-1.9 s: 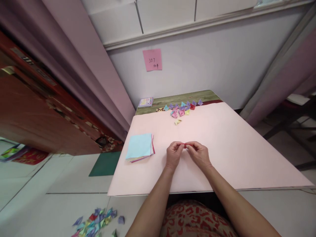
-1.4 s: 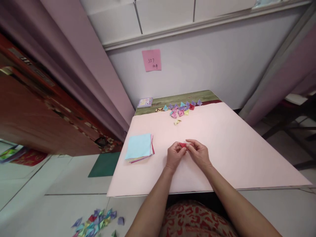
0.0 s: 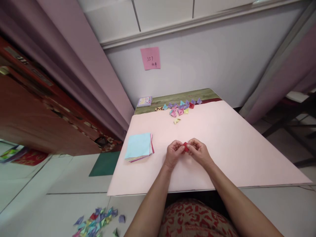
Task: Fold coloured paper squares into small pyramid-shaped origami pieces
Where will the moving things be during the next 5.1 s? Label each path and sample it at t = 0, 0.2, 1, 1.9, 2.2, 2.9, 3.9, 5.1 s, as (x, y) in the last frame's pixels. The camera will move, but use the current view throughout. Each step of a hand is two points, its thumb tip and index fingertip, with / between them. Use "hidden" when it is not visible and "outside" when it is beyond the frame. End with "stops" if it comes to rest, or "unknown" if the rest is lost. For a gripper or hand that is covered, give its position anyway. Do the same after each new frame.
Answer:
left hand: (186, 147)/(183, 147) (185, 146)/(181, 143) (185, 147)/(182, 145) (184, 146)/(184, 147) (184, 146)/(183, 146) (177, 144)/(179, 139) (179, 145)/(180, 145) (177, 147)/(180, 144)
right hand: (187, 145)/(189, 147) (187, 145)/(188, 146) (185, 148)/(185, 146) (187, 146)/(185, 147) (186, 146)/(184, 147) (187, 144)/(185, 139) (188, 146)/(184, 145) (184, 151)/(185, 153)

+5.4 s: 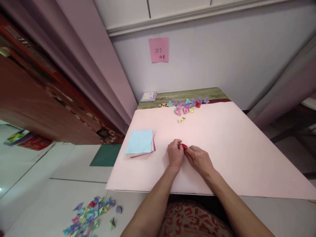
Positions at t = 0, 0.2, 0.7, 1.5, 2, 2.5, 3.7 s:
red origami piece: (185, 147) (187, 141) (187, 114) (185, 110) (188, 114) stops
light blue paper square: (140, 142) (140, 142) (140, 142) (140, 142) (140, 142) (139, 143) (151, 134)
right hand: (186, 152)/(186, 154) (190, 147)/(190, 149) (190, 123)/(189, 123) (183, 116)/(182, 117) (184, 120)/(182, 121) (152, 154)/(146, 142) (164, 133)/(161, 132)

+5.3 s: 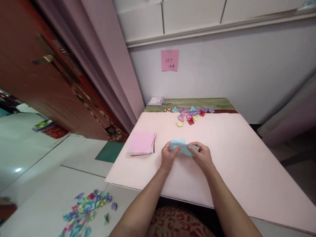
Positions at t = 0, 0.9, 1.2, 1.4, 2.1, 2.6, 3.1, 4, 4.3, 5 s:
light blue paper square: (183, 147) (186, 149) (178, 142) (178, 143) (180, 143) (194, 141) (189, 142) (187, 139) (183, 139) (184, 143)
right hand: (189, 147)/(189, 147) (190, 144)/(190, 146) (191, 145)/(189, 139) (188, 150)/(186, 145) (188, 151)/(186, 143) (197, 146)/(195, 143) (192, 149)/(191, 147) (189, 144)/(193, 143) (186, 146)/(191, 141) (189, 146)/(189, 144)

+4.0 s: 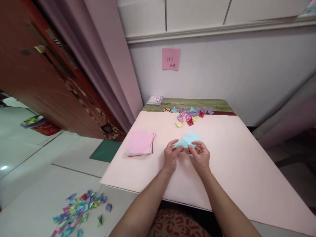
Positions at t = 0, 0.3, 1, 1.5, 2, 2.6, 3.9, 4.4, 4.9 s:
light blue paper square: (187, 140) (183, 140) (184, 145) (183, 146) (182, 145) (184, 151) (179, 143) (181, 141) (180, 146)
left hand: (183, 146)/(179, 141) (180, 146)/(177, 147) (178, 145)/(178, 144) (181, 147)/(183, 144) (181, 145)/(181, 146) (183, 156)/(186, 156) (179, 147)/(176, 147) (181, 144)/(180, 145) (176, 144)/(177, 145)
right hand: (189, 146)/(193, 144) (186, 148)/(191, 142) (189, 147)/(189, 146) (191, 146)/(188, 144) (194, 146)/(195, 138) (195, 157)/(186, 149) (182, 147)/(184, 149) (184, 144)/(184, 144) (189, 150)/(188, 142)

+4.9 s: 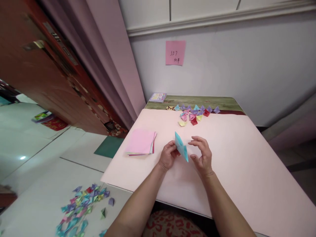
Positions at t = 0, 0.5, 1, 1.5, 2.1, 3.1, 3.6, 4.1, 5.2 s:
light blue paper square: (181, 147) (183, 149) (182, 148) (186, 150) (189, 148) (185, 144) stops
left hand: (178, 145)/(178, 146) (179, 146)/(180, 144) (178, 145)/(179, 144) (181, 146)/(183, 143) (186, 152)/(184, 142) (183, 147)/(183, 147) (180, 145)/(181, 148) (186, 149)/(184, 149) (185, 149)/(183, 149)
right hand: (191, 153)/(190, 144) (186, 147)/(186, 145) (186, 148)/(185, 146) (186, 150)/(186, 147) (187, 148)/(189, 146) stops

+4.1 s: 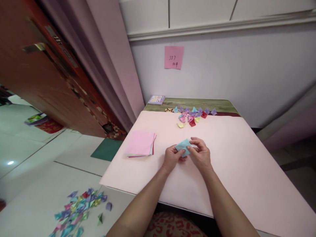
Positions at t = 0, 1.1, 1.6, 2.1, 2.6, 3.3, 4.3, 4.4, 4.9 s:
left hand: (186, 150)/(184, 150) (186, 150)/(183, 150) (182, 147)/(182, 149) (182, 146)/(180, 148) (183, 149)/(181, 150) (181, 146)/(178, 154) (181, 146)/(179, 149) stops
right hand: (189, 147)/(190, 144) (187, 147)/(188, 145) (186, 148)/(186, 151) (186, 148)/(185, 149) (186, 148)/(185, 148) (186, 147)/(185, 148) (187, 145)/(187, 149) (189, 144)/(187, 149) (183, 150)/(186, 155)

